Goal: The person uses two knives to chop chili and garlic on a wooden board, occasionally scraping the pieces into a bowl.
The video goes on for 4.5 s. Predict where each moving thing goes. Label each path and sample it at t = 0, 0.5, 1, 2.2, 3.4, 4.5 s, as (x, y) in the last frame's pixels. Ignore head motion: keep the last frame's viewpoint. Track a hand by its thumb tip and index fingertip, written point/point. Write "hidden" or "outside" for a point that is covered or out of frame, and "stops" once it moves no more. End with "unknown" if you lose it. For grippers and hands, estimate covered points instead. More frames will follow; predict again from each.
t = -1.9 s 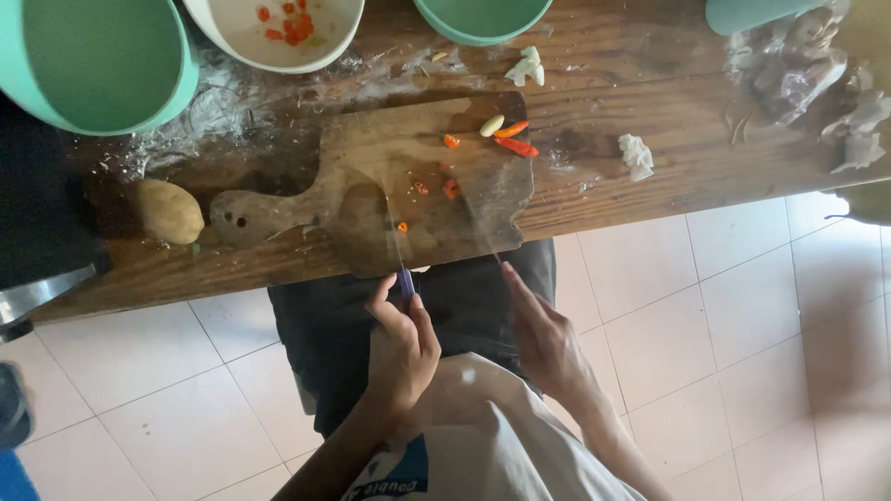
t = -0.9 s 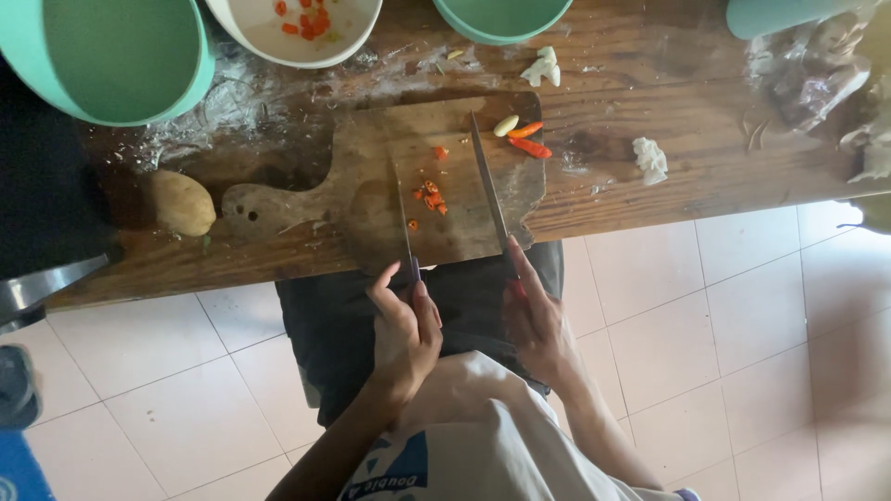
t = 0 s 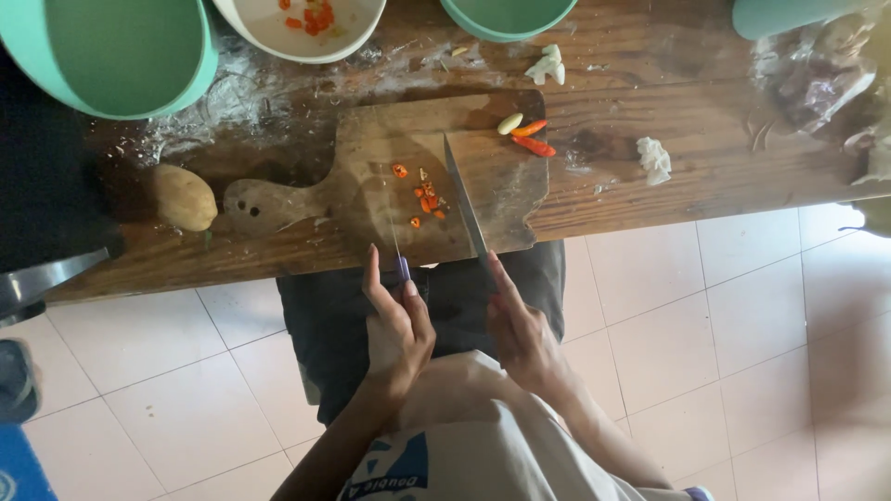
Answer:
small purple-handled knife: (398, 250) (412, 243) (394, 244) (409, 233) (342, 111) (353, 78)
large red-handled knife: (483, 253) (436, 251) (436, 249) (429, 244) (370, 126) (412, 98)
chopped chili pieces: (427, 198) (412, 199) (408, 198) (408, 195) (329, 27) (313, 3)
left hand: (411, 287)/(369, 251) (420, 279)/(398, 251) (407, 282)/(390, 269) (418, 273)/(405, 254) (357, 167)/(339, 147) (362, 134)/(352, 116)
right hand: (493, 309)/(499, 250) (445, 324)/(448, 267) (449, 320)/(454, 258) (439, 322)/(447, 254) (415, 231)/(398, 135) (431, 150)/(416, 63)

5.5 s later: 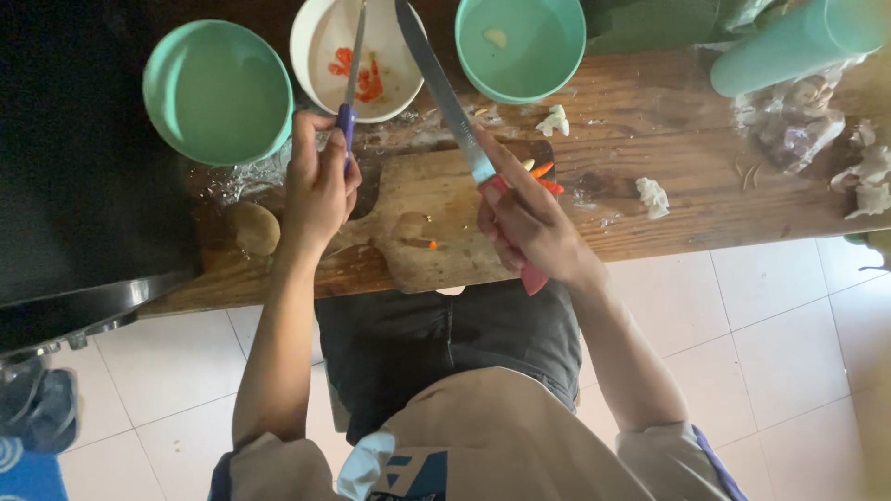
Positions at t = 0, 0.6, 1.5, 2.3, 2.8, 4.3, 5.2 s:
small purple-handled knife: (348, 100) (327, 131) (337, 187) (422, 293) (446, 281) (389, 162) (432, 268)
large red-handled knife: (471, 146) (451, 137) (498, 179) (472, 293) (465, 283) (442, 146) (481, 286)
left hand: (339, 132)/(336, 127) (303, 162)/(311, 166) (327, 221)/(323, 218) (431, 330)/(414, 319) (451, 312)/(419, 283) (395, 199)/(381, 166) (439, 298)/(428, 284)
right hand: (495, 196)/(481, 134) (476, 174)/(462, 122) (535, 220)/(517, 172) (494, 336)/(487, 286) (485, 336)/(480, 283) (456, 188)/(447, 126) (511, 338)/(493, 282)

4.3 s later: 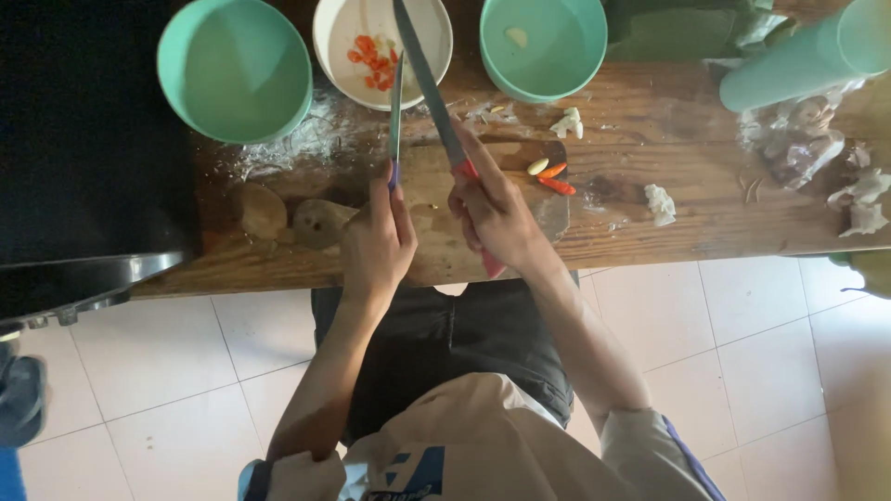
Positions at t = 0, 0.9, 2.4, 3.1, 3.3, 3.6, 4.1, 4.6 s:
small purple-handled knife: (394, 153) (433, 263) (377, 133) (345, 120) (357, 126) (343, 120) (407, 151) (364, 123)
large red-handled knife: (450, 139) (483, 283) (455, 147) (451, 139) (461, 159) (483, 149) (493, 170) (505, 174)
left hand: (399, 192)/(387, 157) (440, 294)/(429, 279) (376, 170)/(378, 169) (334, 159)/(342, 159) (360, 162)/(354, 154) (350, 164)/(342, 148) (390, 178)/(385, 172) (367, 157)/(358, 148)
right hand: (463, 183)/(455, 119) (511, 335)/(495, 279) (480, 218)/(474, 155) (478, 203)/(465, 138) (490, 208)/(472, 154) (502, 206)/(488, 155) (507, 217)/(493, 178) (521, 229)/(513, 181)

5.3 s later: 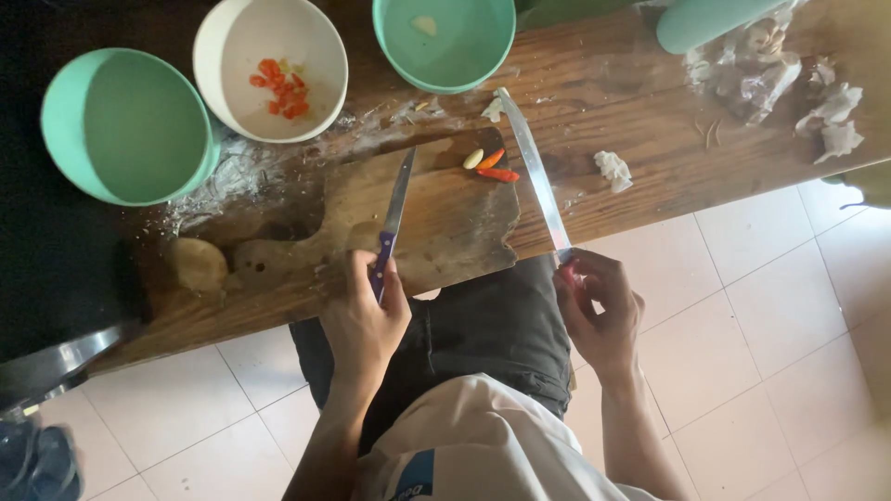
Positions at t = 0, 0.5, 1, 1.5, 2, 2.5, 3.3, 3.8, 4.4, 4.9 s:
small purple-handled knife: (390, 227) (439, 213) (464, 196) stops
large red-handled knife: (551, 220) (562, 221) (570, 229) (589, 225) (507, 277) (479, 279) (467, 303) (460, 289) (470, 299) (471, 291)
red chili pepper: (498, 174) (498, 174) (498, 174) (517, 178) (402, 224) (405, 231) (399, 229) (396, 226) (398, 232) (384, 239)
left hand: (393, 262)/(379, 265) (452, 261)/(441, 252) (476, 214)/(468, 190) (515, 188)/(517, 161) (402, 242)/(391, 222) (406, 239)/(406, 223) (399, 240)/(398, 226) (394, 239)/(393, 226) (397, 242)/(395, 230) (400, 243)/(392, 236)
right hand: (563, 278)/(577, 259) (561, 283)/(588, 256) (567, 290)/(594, 263) (578, 292)/(608, 266) (523, 317)/(528, 280) (504, 337)/(495, 291) (509, 368)/(481, 308) (505, 352)/(470, 292) (517, 370)/(479, 303) (508, 352)/(482, 293)

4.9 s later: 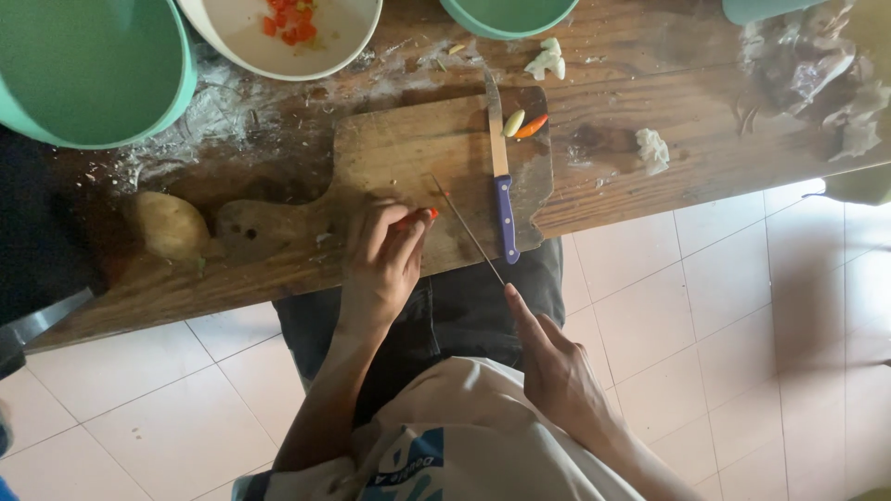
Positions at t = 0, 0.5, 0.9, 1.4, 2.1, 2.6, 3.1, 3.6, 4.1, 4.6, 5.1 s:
large red-handled knife: (500, 278) (489, 294) (497, 299) (493, 284) (509, 294) (497, 304) (506, 301) (518, 293) (508, 285) (496, 282) (501, 276)
red chili pepper: (416, 218) (425, 214) (427, 215) (416, 215) (424, 219) (432, 217) (433, 214) (432, 209) (430, 206) (434, 216) (433, 220)
right hand: (532, 345)/(516, 285) (522, 357)/(507, 297) (538, 366)/(511, 304) (540, 357)/(505, 290) (540, 358)/(525, 297) (524, 361)/(511, 303) (541, 360)/(517, 302) (567, 360)/(529, 292) (564, 352)/(520, 284) (549, 352)/(508, 283) (542, 340)/(514, 276)

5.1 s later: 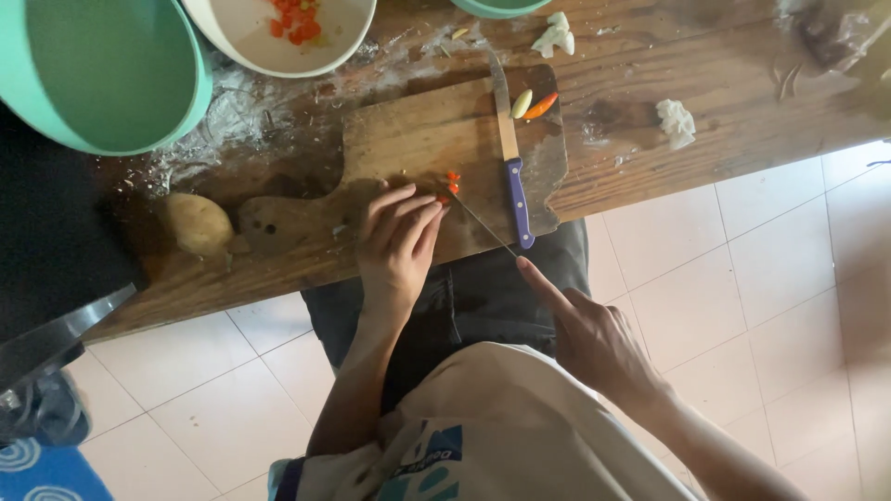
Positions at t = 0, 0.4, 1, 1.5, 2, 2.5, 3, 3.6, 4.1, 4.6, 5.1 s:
left hand: (441, 210)/(436, 201) (437, 214)/(437, 204) (435, 214)/(437, 205) (435, 213)/(435, 201) (433, 212)/(433, 201) (434, 216)/(434, 208) (432, 218)/(433, 215) (435, 216)/(428, 214) (428, 222)/(428, 213) (429, 221)/(426, 211) (421, 220)/(427, 208)

